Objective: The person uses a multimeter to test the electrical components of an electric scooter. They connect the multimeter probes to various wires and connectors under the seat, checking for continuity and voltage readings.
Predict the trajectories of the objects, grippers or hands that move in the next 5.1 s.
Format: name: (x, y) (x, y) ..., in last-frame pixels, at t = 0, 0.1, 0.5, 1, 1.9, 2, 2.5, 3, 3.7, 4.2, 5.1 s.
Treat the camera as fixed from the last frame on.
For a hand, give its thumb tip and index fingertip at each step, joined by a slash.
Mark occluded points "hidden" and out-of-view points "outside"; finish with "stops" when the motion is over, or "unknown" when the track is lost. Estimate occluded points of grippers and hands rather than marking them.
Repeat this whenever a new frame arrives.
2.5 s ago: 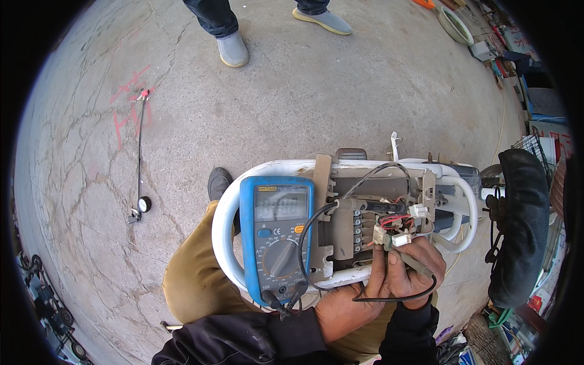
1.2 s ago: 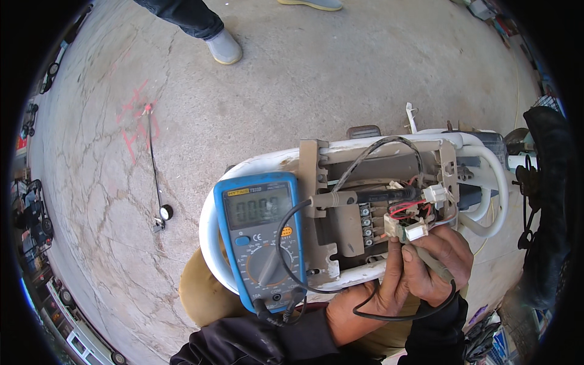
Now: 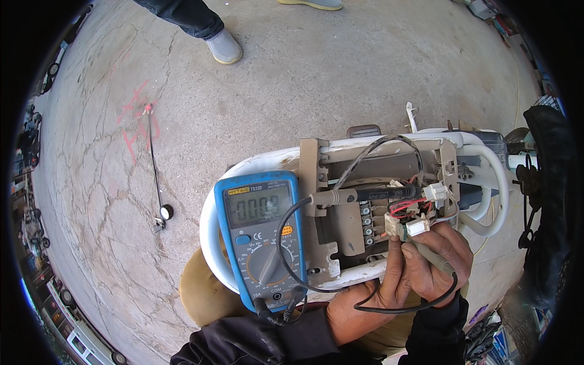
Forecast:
grey multimeter test probe: (433, 258) (434, 259) (434, 258) (432, 259) (431, 250) (430, 249) (424, 239) (424, 223) (434, 221) (498, 241) (458, 257)
left hand: (388, 273)/(394, 253) (388, 272)/(393, 252) (387, 270)/(389, 253) (388, 276)/(395, 253) (384, 270)/(394, 248) (387, 271)/(393, 247) (391, 266)/(397, 237) (390, 264)/(400, 226) (390, 260)/(406, 226) (393, 257)/(411, 226) (386, 271)/(404, 233)
right hand: (398, 249)/(412, 229) (398, 248)/(412, 230) (398, 250)/(412, 231) (400, 247)/(412, 231) (400, 244)/(414, 230) (399, 243)/(413, 229) (399, 236)/(411, 227) (404, 228)/(413, 224) (410, 221)/(421, 219) (474, 231)/(465, 212) (438, 245)/(441, 238)

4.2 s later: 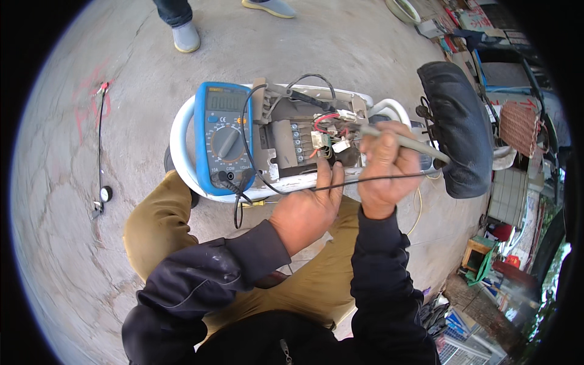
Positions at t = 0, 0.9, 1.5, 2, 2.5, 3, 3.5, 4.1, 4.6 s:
grey multimeter test probe: (406, 142) (380, 173) (373, 174) (370, 174) (369, 173) (377, 175) (370, 176) (377, 174) (372, 175)
left hand: (324, 194)/(335, 164) (319, 212)/(330, 167) (321, 213)/(332, 167) (315, 202)/(329, 168) (312, 198)/(331, 167) (319, 209)/(334, 166) stops
right hand: (383, 134)/(374, 127) (359, 164)/(361, 159) (353, 164)/(357, 157) (350, 165)/(356, 158) (348, 165)/(351, 158) (358, 168)/(357, 160) (347, 168)/(352, 159) (357, 168)/(359, 160) (352, 168)/(355, 162)

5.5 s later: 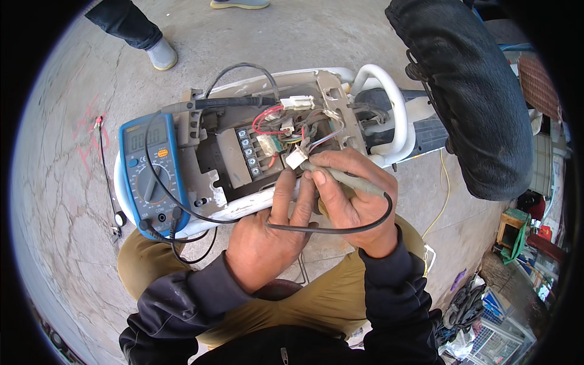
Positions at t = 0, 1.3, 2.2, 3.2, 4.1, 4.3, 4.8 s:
left hand: (301, 224)/(306, 175) (304, 228)/(300, 176) (315, 233)/(301, 179) (314, 233)/(299, 181) (316, 228)/(299, 178) stops
right hand: (318, 172)/(319, 160) (327, 181)/(329, 169) (325, 185)/(323, 171) (327, 187)/(324, 171) (321, 188)/(318, 171) stops

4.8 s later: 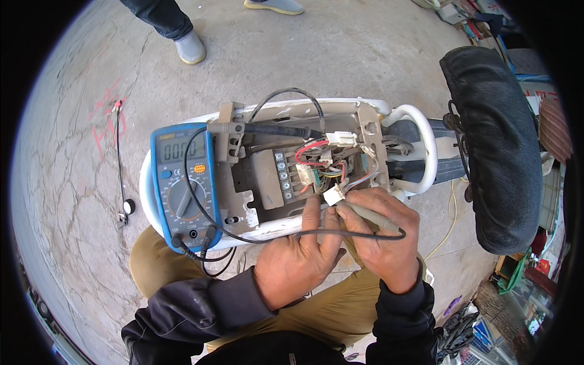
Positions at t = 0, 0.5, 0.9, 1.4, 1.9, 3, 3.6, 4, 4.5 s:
grey multimeter test probe: (370, 215) (375, 208) (373, 209) (370, 197) (358, 187) (357, 190) (363, 188) stops
left hand: (332, 248)/(324, 209) (336, 245)/(328, 213) (335, 239)/(330, 212) (315, 278)/(315, 241) (177, 207)/(172, 188) (172, 200)/(193, 185) (178, 187)/(197, 188) (197, 194)/(166, 190) (197, 193)/(173, 184)
right hand: (344, 216)/(346, 205) (346, 210)/(351, 198) (345, 210)/(350, 198) (342, 199)/(346, 187) (336, 194)/(338, 187) (337, 196)/(337, 186) (340, 194)/(340, 187) stops

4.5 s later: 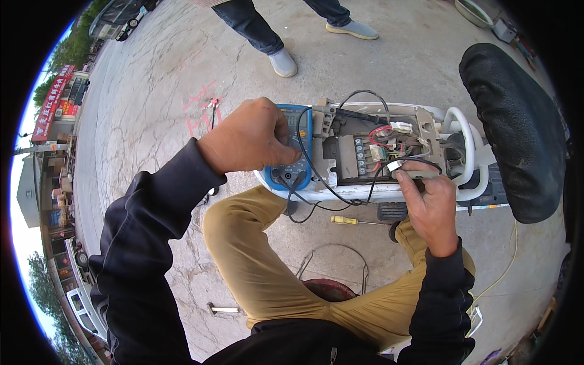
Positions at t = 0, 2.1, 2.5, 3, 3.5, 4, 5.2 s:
grey multimeter test probe: (419, 174) (419, 173) (416, 173) (415, 171) (427, 177) (432, 182) (461, 180)
left hand: (294, 156)/(276, 148) (277, 152)/(287, 143) (275, 159)/(295, 144) (339, 241)/(346, 217) (381, 225)/(391, 201) (386, 230)/(399, 191) (388, 244)/(398, 193)
right hand: (401, 173)/(404, 170) (398, 174)/(403, 172) (398, 177)/(401, 175) (398, 176)/(402, 172) (402, 177)/(405, 172) (406, 178)/(408, 174) (424, 177)/(421, 179)

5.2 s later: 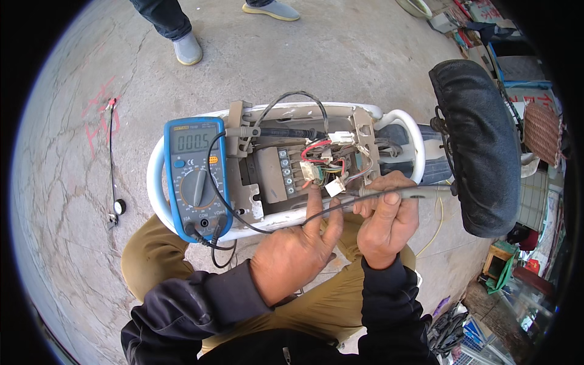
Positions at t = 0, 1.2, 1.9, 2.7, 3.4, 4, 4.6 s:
left hand: (325, 253)/(331, 202) (313, 295)/(320, 267) (178, 238)/(170, 254) (182, 189)/(206, 167) (192, 193)/(197, 171) (202, 182)/(173, 180) (191, 181)/(163, 188)
right hand: (366, 190)/(360, 190) (394, 188)/(395, 170) (393, 173)/(391, 162) (391, 178)/(390, 164) (385, 182)/(385, 168) (386, 184)/(383, 170) (389, 190)/(386, 174)

